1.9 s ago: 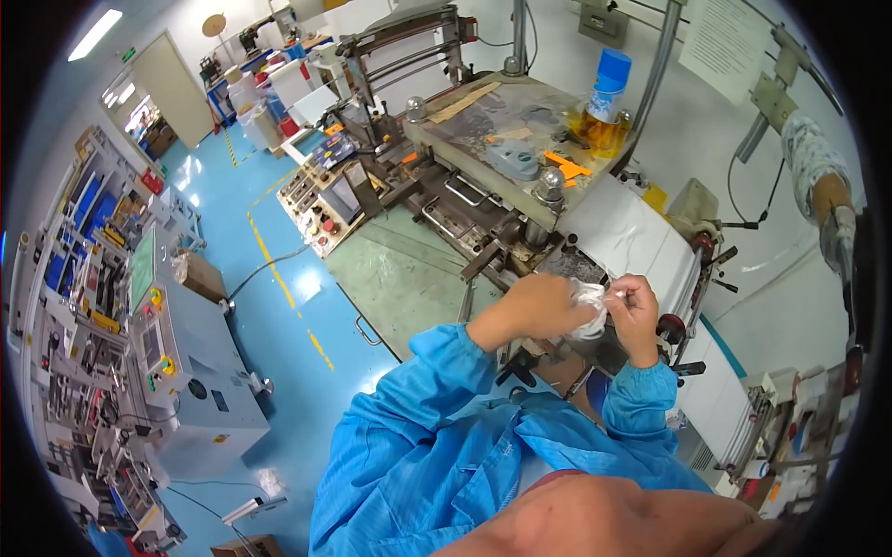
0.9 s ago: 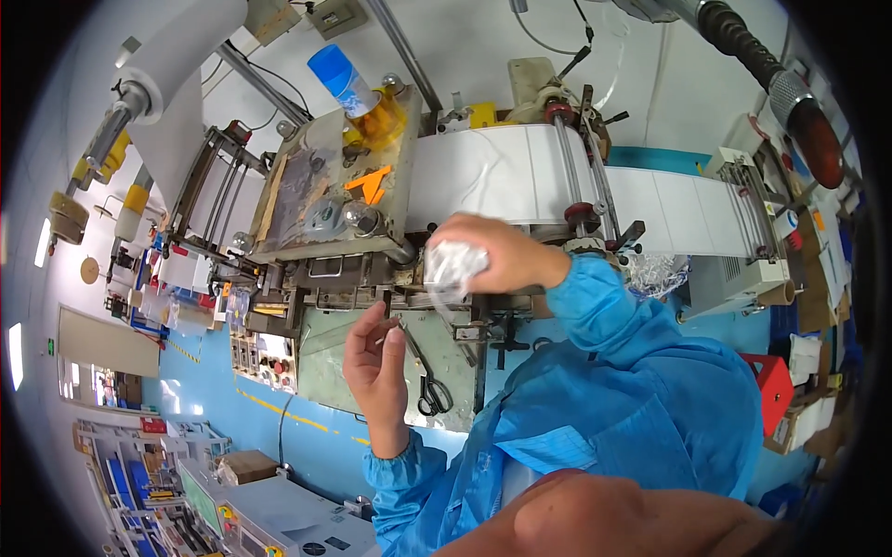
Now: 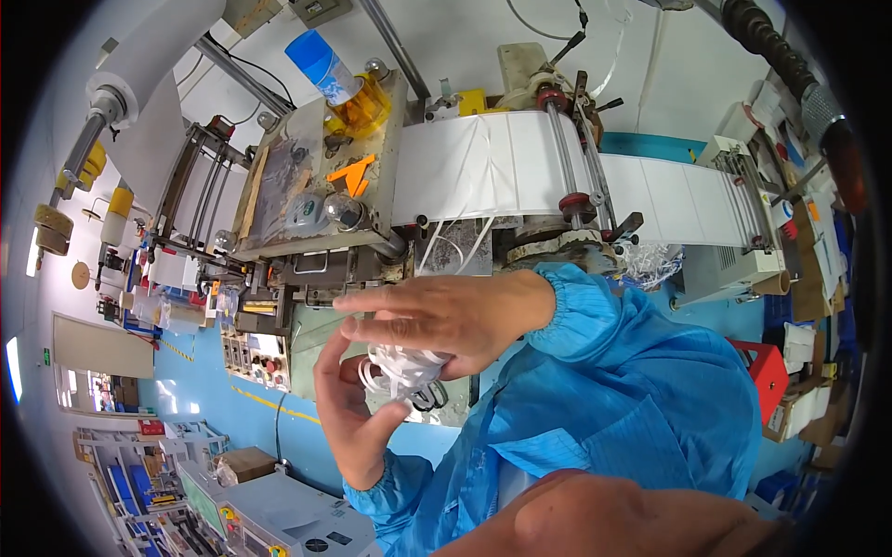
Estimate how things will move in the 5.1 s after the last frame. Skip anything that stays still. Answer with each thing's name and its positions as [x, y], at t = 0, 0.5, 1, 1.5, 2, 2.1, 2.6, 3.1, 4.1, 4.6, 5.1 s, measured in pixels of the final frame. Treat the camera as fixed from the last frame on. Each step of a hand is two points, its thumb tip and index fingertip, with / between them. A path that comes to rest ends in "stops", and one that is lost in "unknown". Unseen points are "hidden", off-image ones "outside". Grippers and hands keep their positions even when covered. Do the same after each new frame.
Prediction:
bundle of white trim strips: [406, 368] [409, 351] [392, 341] [389, 330] [307, 431] [281, 464] [263, 345] [430, 339] [431, 306] [324, 369] [229, 404]
left hand: [414, 409]/[352, 332] [407, 381]/[374, 329] [369, 376]/[356, 325] [368, 362]/[347, 308] [341, 418]/[290, 365] [313, 453]/[254, 402] [276, 365]/[240, 371] [398, 354]/[403, 319] [409, 330]/[391, 286] [300, 404]/[285, 347] [258, 484]/[203, 425]
right hand: [430, 373]/[349, 332] [474, 397]/[372, 300] [437, 332]/[393, 272] [438, 256]/[433, 247] [379, 283]/[382, 280] [371, 317]/[373, 312] [401, 318]/[393, 303] [435, 294]/[424, 287] [450, 266]/[440, 254] [377, 265]/[374, 263] [404, 305]/[398, 295]

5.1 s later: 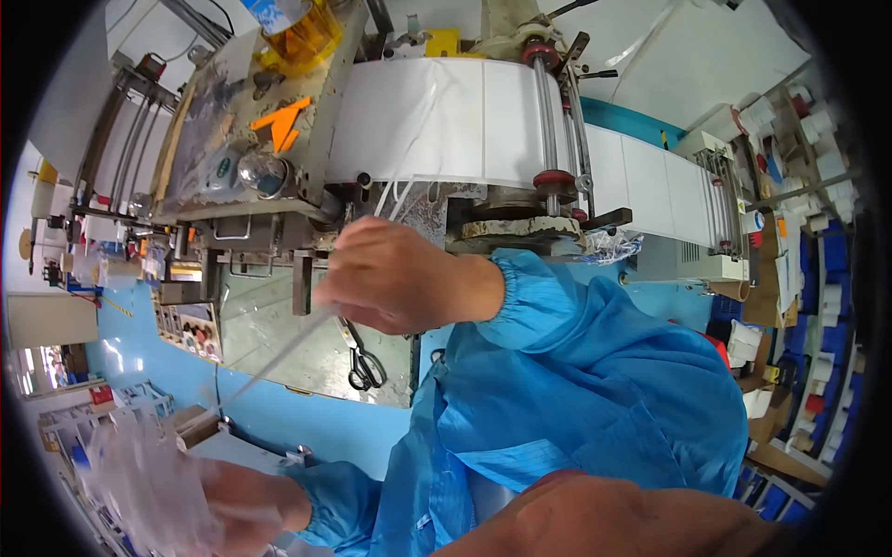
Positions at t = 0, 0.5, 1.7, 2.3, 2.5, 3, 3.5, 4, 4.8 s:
bundle of white trim strips: [151, 487] [389, 402] [334, 383] [261, 395] [239, 425] [239, 358] [413, 296] [401, 267] [379, 312]
left hand: outside/[135, 503] [381, 417]/[375, 366] [296, 382]/[289, 359] [218, 454]/[243, 461] [205, 507]/[210, 476] [240, 373]/[221, 370] [390, 332]/[376, 295] [400, 305]/[365, 274] [349, 366]/[323, 347]
right hand: [336, 310]/[329, 301] [379, 326]/[372, 314] [387, 273]/[374, 264] [351, 298]/[343, 284] [340, 302]/[320, 283] [364, 323]/[346, 308] [413, 277]/[388, 255] [433, 323]/[385, 214] [406, 309]/[370, 253]

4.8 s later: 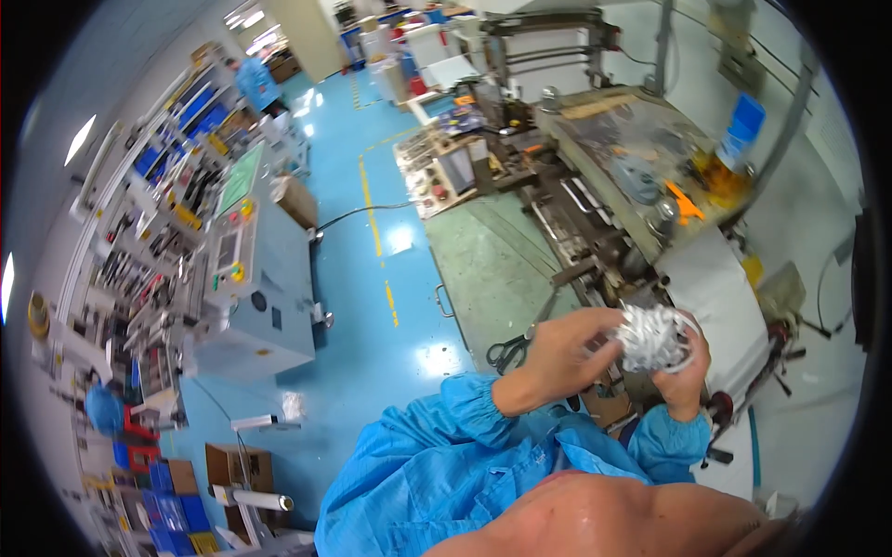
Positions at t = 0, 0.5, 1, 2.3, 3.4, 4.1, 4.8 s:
bundle of white trim strips: [652, 340] [579, 360] [592, 352] [629, 337] [768, 294] [763, 358] [760, 326]
left hand: [612, 341]/[620, 317] [569, 378]/[574, 302] [581, 367]/[584, 311] [616, 349]/[623, 286] [775, 295]/[783, 273] [756, 371]/[781, 337] [754, 334]/[777, 288]
right hand: [650, 355]/[669, 312] [587, 382]/[598, 327] [630, 406]/[670, 300] [754, 276]/[751, 273] [811, 294]/[804, 269] [752, 314]/[756, 281] [715, 301]/[730, 277]

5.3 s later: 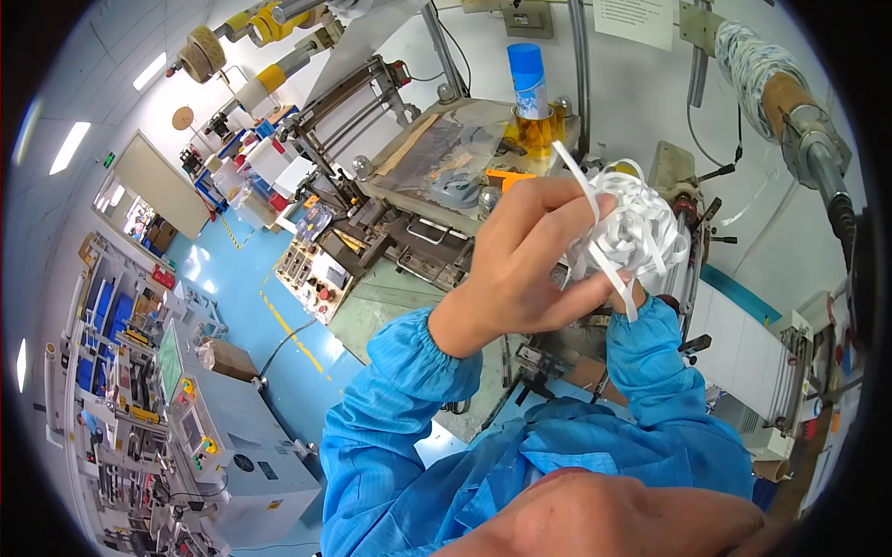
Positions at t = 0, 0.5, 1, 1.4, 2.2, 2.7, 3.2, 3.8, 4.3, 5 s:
bundle of white trim strips: [630, 233] [511, 246] [567, 273] [571, 280] [546, 295] [500, 287] [485, 285] [531, 287] [559, 292] [580, 251]
left hand: [607, 272]/[604, 204] [517, 250]/[501, 219] [552, 273]/[551, 251] [554, 305]/[556, 276] [550, 313]/[533, 275] [481, 298]/[473, 261] [451, 300]/[439, 260] [534, 283]/[507, 270] [549, 268]/[548, 283] [484, 265]/[508, 272]
right hand: [573, 226]/[567, 194] [573, 255]/[567, 245] [578, 312]/[575, 253] [573, 313]/[569, 248] [547, 330]/[550, 244] [525, 328]/[532, 226] [541, 294]/[527, 273] [558, 296]/[560, 282] [558, 326]/[559, 255] [576, 264]/[587, 226]

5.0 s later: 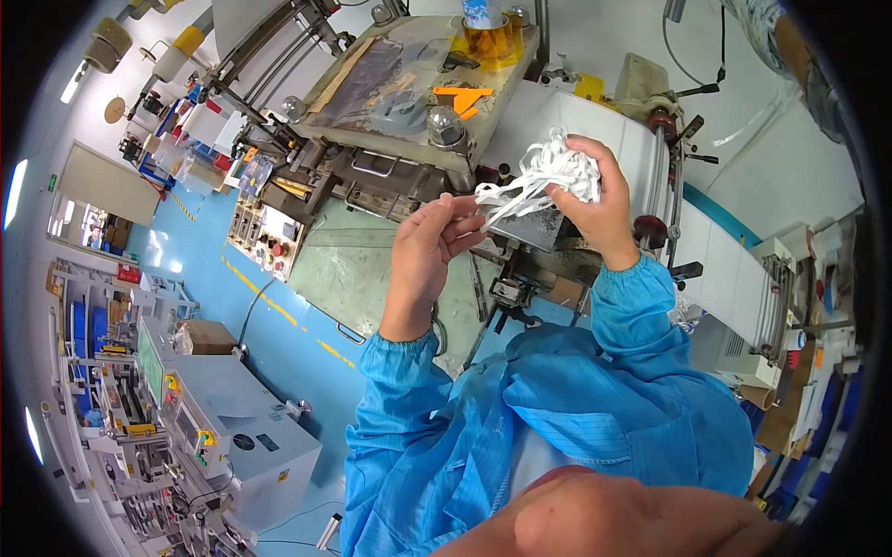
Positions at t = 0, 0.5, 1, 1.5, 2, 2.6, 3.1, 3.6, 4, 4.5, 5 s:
bundle of white trim strips: [560, 173] [559, 170] [524, 214] [495, 245] [453, 250] [427, 250] [314, 325] [446, 200] [500, 290] [479, 248] [502, 243]
left hand: [443, 196]/[473, 201] [397, 220]/[406, 211] [422, 239]/[417, 227] [413, 243]/[444, 205] [429, 273]/[406, 239] [405, 266]/[389, 248] [297, 334]/[288, 251] [414, 218]/[408, 195] [470, 279]/[486, 226] [427, 257]/[467, 211] [462, 256]/[482, 203]
right hand: [554, 187]/[567, 143] [552, 189]/[576, 131] [526, 246]/[526, 176] [507, 270]/[499, 198] [509, 336]/[479, 198] [589, 193]/[582, 116] [467, 240]/[456, 202] [526, 234]/[524, 204] [581, 137]/[585, 114] [586, 112]/[582, 114] [600, 133]/[590, 134]

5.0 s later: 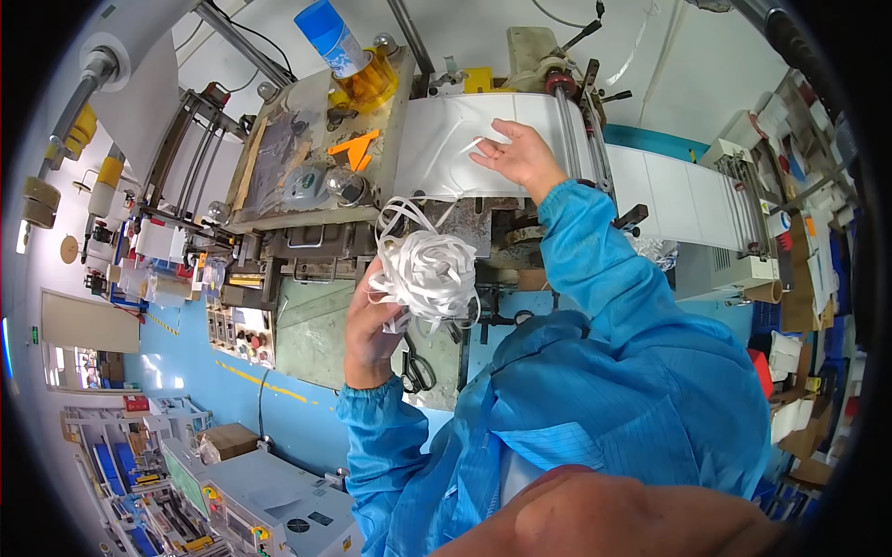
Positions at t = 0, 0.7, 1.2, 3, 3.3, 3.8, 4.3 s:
bundle of white trim strips: [426, 276] [379, 312] [322, 313] [280, 346] [133, 265] [502, 187] [441, 157]
left hand: [391, 305]/[398, 245] [335, 298]/[320, 217] [296, 287]/[272, 251] [221, 426]/[173, 387] [166, 291]/[81, 321] [455, 273]/[433, 210] [428, 200]/[400, 201]
right hand: [497, 123]/[490, 127] [497, 144]/[479, 133] [494, 195]/[491, 184] [406, 196]/[408, 167] [397, 216]/[392, 207] [491, 187]/[488, 168] [490, 166]/[485, 157]

